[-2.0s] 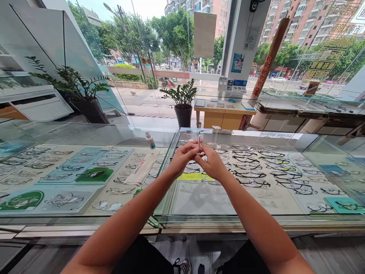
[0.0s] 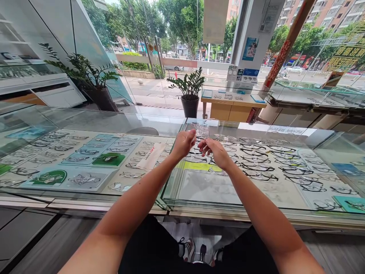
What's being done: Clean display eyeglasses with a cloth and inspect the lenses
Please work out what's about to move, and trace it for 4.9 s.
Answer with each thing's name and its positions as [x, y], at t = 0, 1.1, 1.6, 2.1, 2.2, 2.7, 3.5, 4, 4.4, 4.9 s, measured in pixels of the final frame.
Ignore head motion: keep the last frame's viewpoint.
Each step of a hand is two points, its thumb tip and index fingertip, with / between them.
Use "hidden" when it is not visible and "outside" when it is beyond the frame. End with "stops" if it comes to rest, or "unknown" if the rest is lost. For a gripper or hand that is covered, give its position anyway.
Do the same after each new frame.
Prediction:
clear-framed eyeglasses: [203, 135] [213, 134] [208, 135] [212, 134] [211, 133] [212, 135] [212, 135] [207, 135] [204, 137] [203, 137]
small spray bottle: [187, 135] [176, 130] [176, 131] [156, 131] stops
beige cleaning cloth: [151, 156] [151, 156] [151, 156] [155, 154] [156, 154] [158, 152] [166, 148] [181, 135] [191, 139] [199, 137]
left hand: [196, 128]/[191, 146] [168, 111]/[179, 135] [172, 115]/[182, 132] [167, 136]/[160, 129] [167, 136]/[160, 129] [165, 142]/[160, 136] [175, 136]/[171, 135] [174, 119]/[169, 121] [188, 122]/[184, 124] [193, 126]/[190, 127]
right hand: [205, 138]/[199, 148] [211, 132]/[203, 141] [207, 136]/[199, 144] [212, 132]/[204, 140] [212, 132]/[205, 140] [212, 133]/[205, 141] [212, 131]/[204, 141] [207, 135]/[199, 145] [204, 138]/[196, 147] [203, 139]/[195, 148]

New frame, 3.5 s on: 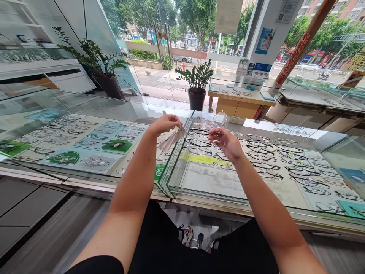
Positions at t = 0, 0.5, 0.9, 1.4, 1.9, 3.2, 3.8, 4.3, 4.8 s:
clear-framed eyeglasses: [219, 128] [214, 128] [212, 130] stops
beige cleaning cloth: [172, 139] [188, 126] [198, 130] [207, 129] [205, 129] [206, 131] stops
left hand: [182, 127]/[178, 126] [183, 110]/[178, 111] [196, 114]/[192, 116] [201, 118]/[198, 119] [197, 113]/[202, 114] [215, 128]/[212, 133] [214, 131]/[220, 130] [214, 129]/[216, 130] [208, 122]/[211, 130]
right hand: [219, 125]/[211, 134] [215, 128]/[206, 137] [211, 130]/[202, 139] [210, 132]/[201, 140] [209, 131]/[200, 140] [209, 132]/[204, 143] [210, 133]/[205, 142] [211, 132]/[204, 141] [212, 132]/[208, 144]

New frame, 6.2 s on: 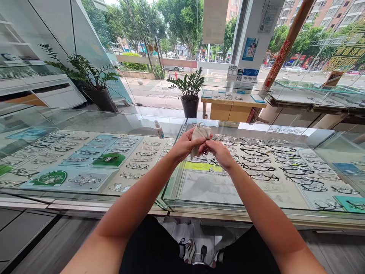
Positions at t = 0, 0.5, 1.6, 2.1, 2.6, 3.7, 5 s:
clear-framed eyeglasses: [202, 137] [201, 140] [201, 138] [205, 138] [202, 138] [204, 138] [215, 129]
beige cleaning cloth: [198, 139] [197, 140] [198, 139] [200, 144] [197, 140] [200, 142] [202, 146]
left hand: [208, 138]/[210, 135] [205, 132]/[204, 135] [208, 135]/[205, 136] [203, 133]/[209, 132] [208, 136]/[206, 138] [209, 140]/[206, 137] [202, 129]/[204, 137]
right hand: [204, 140]/[202, 153] [200, 144]/[199, 156] [202, 142]/[198, 155] [208, 140]/[206, 148] [202, 144]/[201, 152] [207, 140]/[205, 149] [216, 131]/[212, 136]

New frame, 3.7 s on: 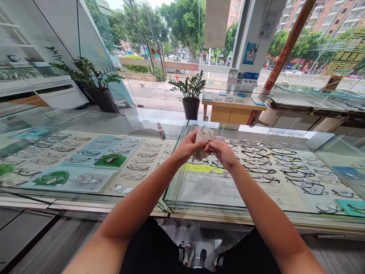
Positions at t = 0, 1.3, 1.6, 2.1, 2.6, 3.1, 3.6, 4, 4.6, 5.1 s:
clear-framed eyeglasses: [206, 139] [216, 131] [216, 134] stops
beige cleaning cloth: [202, 144] [204, 147] [207, 153] stops
left hand: [211, 142]/[208, 139] [204, 131]/[206, 139] [210, 137]/[212, 147] [211, 140]/[211, 149] [214, 147]/[214, 150] [215, 152]/[216, 146] [214, 144]/[214, 148] [212, 139]/[213, 150] [212, 141]/[213, 150] [215, 149]/[216, 148]
right hand: [209, 142]/[206, 150] [218, 133]/[214, 138] [218, 132]/[214, 137] [215, 134]/[211, 139] [217, 134]/[212, 139] [217, 133]/[213, 139] [216, 134]/[211, 139] [213, 136]/[206, 137] stops

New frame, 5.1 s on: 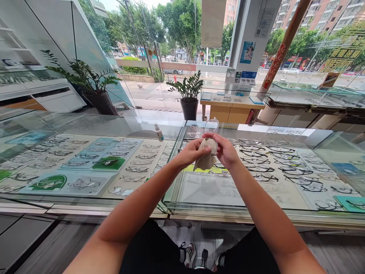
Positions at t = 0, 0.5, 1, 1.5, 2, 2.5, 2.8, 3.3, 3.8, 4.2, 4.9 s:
left hand: [212, 149]/[214, 148] [213, 150]/[214, 146] [214, 149]/[213, 146] [214, 148]/[214, 146] [213, 147]/[212, 146] [213, 145]/[214, 141] [211, 141]/[211, 143] [208, 139]/[212, 145] [213, 149]/[213, 144] [214, 152]/[216, 143] [209, 137]/[209, 143]

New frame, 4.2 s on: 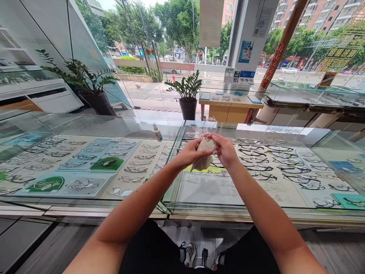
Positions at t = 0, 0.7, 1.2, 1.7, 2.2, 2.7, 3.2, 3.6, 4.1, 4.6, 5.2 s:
clear-framed eyeglasses: [209, 135] [208, 135] [212, 136] [209, 135] [211, 135] [209, 134] [220, 131] [216, 132] [208, 136] [210, 132] [224, 121]
beige cleaning cloth: [204, 153] [201, 156] [205, 156] [202, 156] [205, 157] [202, 158] [196, 152] [199, 151] [200, 140] [203, 143] hidden
left hand: [214, 152]/[215, 143] [208, 137]/[209, 142] [212, 149]/[214, 147] [212, 141]/[210, 143] [211, 144]/[214, 147] [209, 138]/[211, 140] [197, 130]/[198, 138] [199, 133]/[195, 136] [205, 134]/[203, 140] [209, 138]/[205, 144] [181, 134]/[175, 133]
right hand: [212, 136]/[207, 138] [208, 136]/[201, 138] [213, 134]/[207, 138] [208, 136]/[201, 138] [212, 135]/[206, 137] [207, 137]/[201, 138] [220, 130]/[215, 132] [215, 133]/[210, 135] [208, 140]/[204, 142] [211, 138]/[207, 136] [224, 127]/[218, 131]

